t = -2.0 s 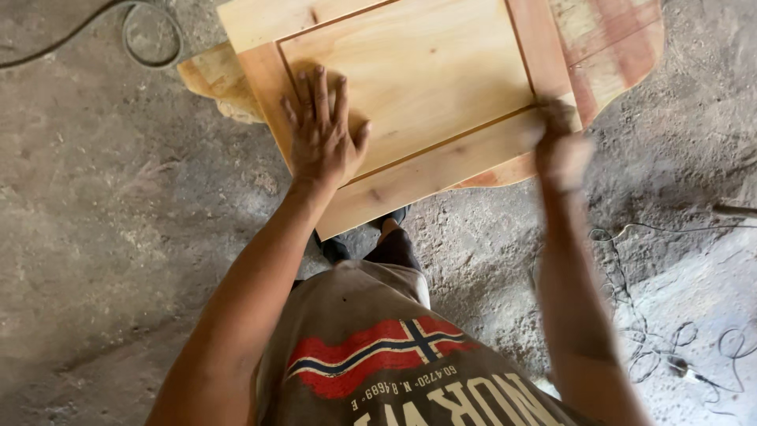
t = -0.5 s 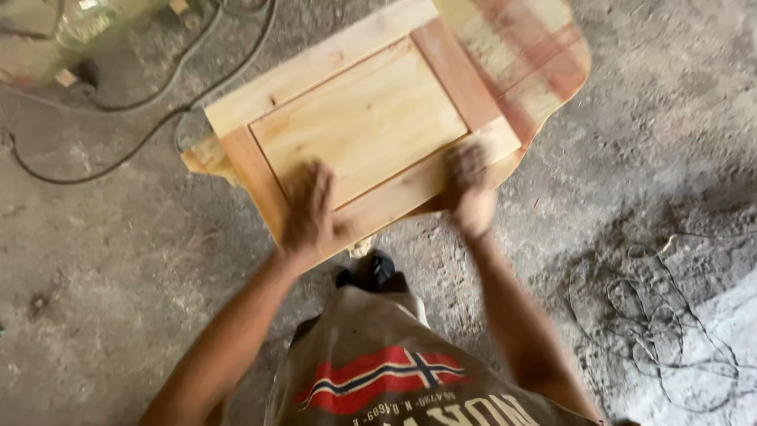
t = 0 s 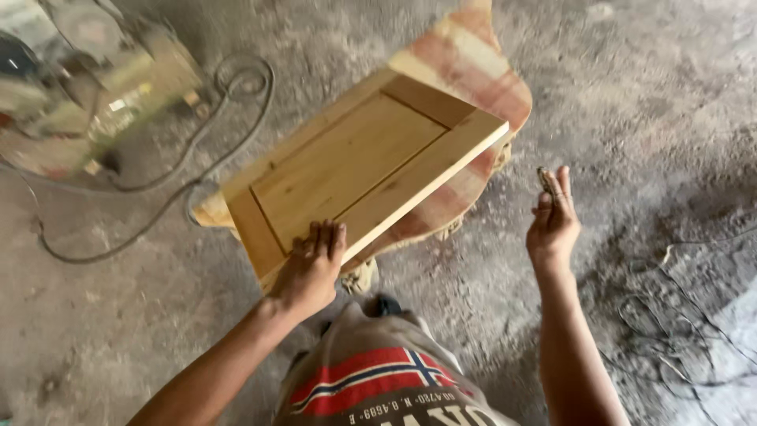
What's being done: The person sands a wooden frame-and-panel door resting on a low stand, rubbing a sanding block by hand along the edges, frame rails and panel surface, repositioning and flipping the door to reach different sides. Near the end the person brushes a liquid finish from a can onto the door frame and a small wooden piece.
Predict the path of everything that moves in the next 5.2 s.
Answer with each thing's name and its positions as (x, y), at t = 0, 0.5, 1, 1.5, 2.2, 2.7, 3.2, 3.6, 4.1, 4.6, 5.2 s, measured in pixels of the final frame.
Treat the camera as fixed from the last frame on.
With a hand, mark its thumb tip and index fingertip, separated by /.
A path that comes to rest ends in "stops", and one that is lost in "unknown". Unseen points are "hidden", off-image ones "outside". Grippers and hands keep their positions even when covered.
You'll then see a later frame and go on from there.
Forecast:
wooden frame-and-panel door: (352, 172) (356, 143) (336, 160) (340, 149) (324, 141) (338, 157) (357, 143) (368, 130) (336, 126) (340, 123) (330, 124)
small dark sanding pad: (549, 185) (297, 154) (340, 124) (515, 47) (414, 58) (223, 175) (332, 129) (274, 141) (154, 152) (274, 111) (378, 57)
left hand: (323, 263)/(333, 225) (250, 208)/(255, 187) (239, 195)/(256, 155) (243, 194)/(260, 151) (226, 176)/(217, 148) (231, 189)/(135, 168) (258, 183)/(198, 174) (263, 173)/(224, 173) (193, 148)/(205, 139) (227, 155)/(197, 139) (223, 157)/(191, 136)
right hand: (543, 189)/(546, 171) (312, 173)/(301, 140) (371, 122)/(368, 94) (463, 75)/(461, 46) (404, 81)/(395, 72) (235, 184)/(250, 193) (335, 159)/(323, 159) (248, 180)/(253, 181) (206, 167)/(194, 150) (382, 98)/(367, 67) (389, 84)/(382, 79)

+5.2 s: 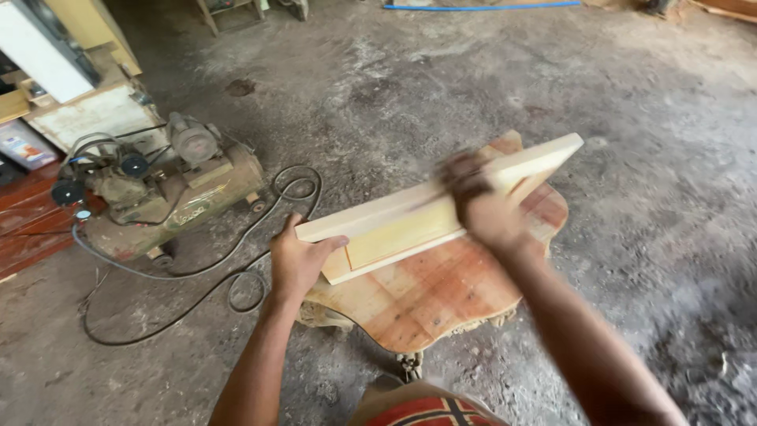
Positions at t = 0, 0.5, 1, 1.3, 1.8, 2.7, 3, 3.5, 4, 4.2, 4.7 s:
wooden frame-and-panel door: (426, 217) (434, 223) (439, 220) (439, 220) (427, 214) (437, 282) (469, 238) (423, 226) (419, 239) (424, 230) (440, 235)
small dark sanding pad: (459, 170) (565, 148) (499, 167) (592, 142) (541, 205) (619, 272) (648, 269) (501, 309) (462, 320) (461, 314) (444, 246)
left hand: (340, 238)/(314, 222) (400, 223)/(382, 212) (406, 226)/(383, 211) (403, 218)/(382, 201) (391, 207)/(365, 184) (403, 359)/(418, 330) (396, 275)/(390, 274) (356, 240)/(350, 234) (370, 269)/(361, 271) (400, 245)/(385, 246) (438, 237)/(418, 233)
right hand: (468, 189)/(460, 186) (519, 169)/(519, 156) (500, 172)/(498, 174) (564, 151)/(555, 152) (549, 197)/(538, 199) (645, 284)/(628, 280) (651, 270)/(646, 270) (495, 310)/(501, 306) (454, 322)/(455, 315) (450, 311)/(460, 306) (441, 251)/(444, 256)

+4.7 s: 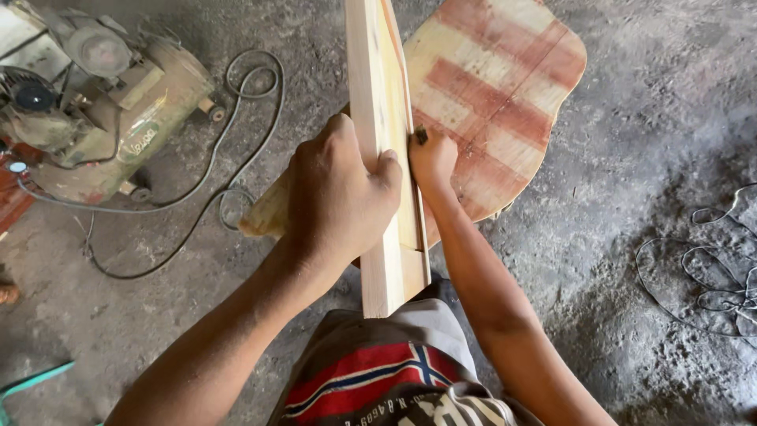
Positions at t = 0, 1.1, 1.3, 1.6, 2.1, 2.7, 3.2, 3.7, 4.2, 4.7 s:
wooden frame-and-panel door: (390, 148) (405, 112) (398, 109) (386, 118) (424, 106) (393, 180) (402, 178) (406, 170) (414, 173) (416, 172)
small dark sanding pad: (421, 137) (410, 67) (399, 31) (398, 49) (563, 156) (586, 155) (437, 252) (429, 224) (382, 174) (414, 131)
left hand: (387, 152)/(358, 151) (395, 175)/(370, 173) (387, 171)/(361, 170) (365, 171)/(339, 169) (370, 198)/(371, 166) (404, 281)/(403, 261) (322, 226)/(276, 211) (313, 174)/(283, 162) (302, 173)/(274, 165) (299, 176)/(276, 168)
right hand: (418, 143)/(423, 149) (400, 55)/(409, 68) (390, 16)/(399, 26) (387, 37)/(397, 44) (562, 143)/(570, 147) (591, 151)/(587, 144) (451, 256)/(428, 245) (438, 237)/(430, 208) (392, 178)/(374, 152) (414, 135)/(398, 112)

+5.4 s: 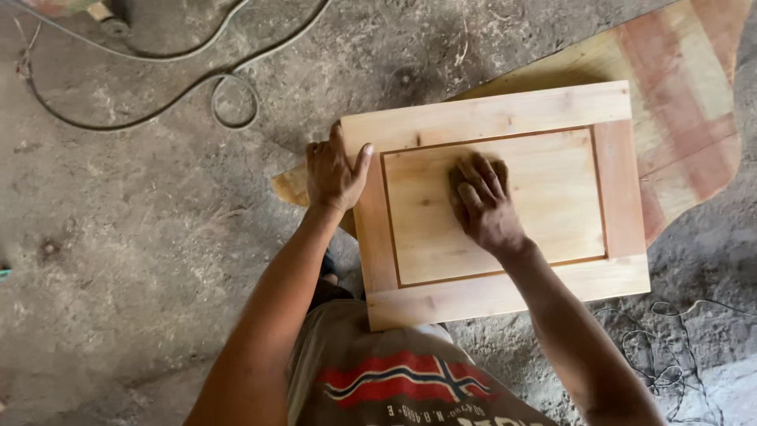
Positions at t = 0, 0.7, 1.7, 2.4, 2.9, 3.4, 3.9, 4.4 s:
small dark sanding pad: (477, 181) (469, 190) (395, 156) (394, 192) (393, 160) (422, 255) (439, 271) (526, 256)
right hand: (475, 184)/(479, 179) (469, 186)/(471, 173) (429, 150)/(420, 154) (383, 171)/(388, 187) (397, 214)/(394, 215) (418, 261)/(418, 258) (432, 278)/(433, 278) (521, 261)/(511, 267)

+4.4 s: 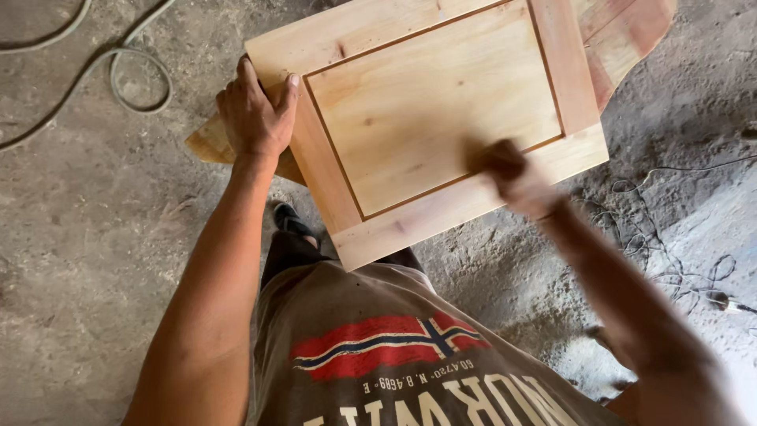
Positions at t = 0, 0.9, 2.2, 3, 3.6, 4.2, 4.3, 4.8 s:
wooden frame-and-panel door: (433, 104) (431, 111) (439, 83) stops
small dark sanding pad: (485, 157) (550, 132) (523, 18) outside outside (542, 92) (551, 97) (553, 99)
left hand: (296, 74)/(253, 54) (394, 104)/(355, 60) (401, 106)/(353, 67) (401, 106)/(354, 66) (407, 104)/(358, 66) (405, 105)/(356, 65) (402, 104)/(353, 65) (398, 98)/(347, 58)
right hand: (481, 164)/(472, 174) (551, 125)/(552, 134) (511, 12)/(513, 15) outside outside (540, 82)/(546, 88) (546, 101)/(553, 99) (541, 108)/(570, 86)

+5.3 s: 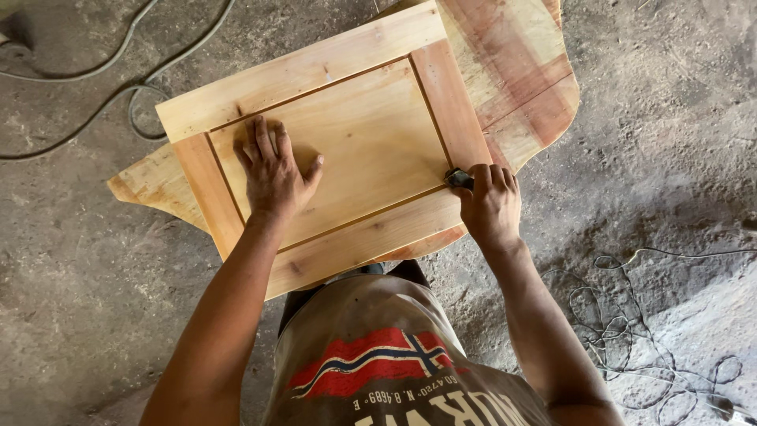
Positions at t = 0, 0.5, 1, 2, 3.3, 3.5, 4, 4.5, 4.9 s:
wooden frame-and-panel door: (334, 154) (334, 154) (334, 154) (334, 154) (337, 169) (336, 161) (347, 171) (352, 180) (352, 180)
small dark sanding pad: (459, 179) (463, 187) (492, 136) (423, 17) (479, 187) (509, 181) (439, 150) (315, 310) (196, 236)
left hand: (319, 158)/(274, 122) (318, 159)/(273, 122) (319, 158)/(275, 121) (324, 166)/(283, 130) (222, 130)/(167, 102) (234, 184)/(176, 173) (333, 284)/(331, 291) (305, 330)/(301, 283) (197, 251)/(201, 221)
right hand: (455, 187)/(473, 177) (464, 196)/(467, 186) (487, 144)/(487, 141) (388, 29)/outside (479, 188)/(467, 176) (513, 187)/(512, 172) (408, 169)/(406, 152) (317, 304)/(313, 303) (307, 232)/(317, 206)

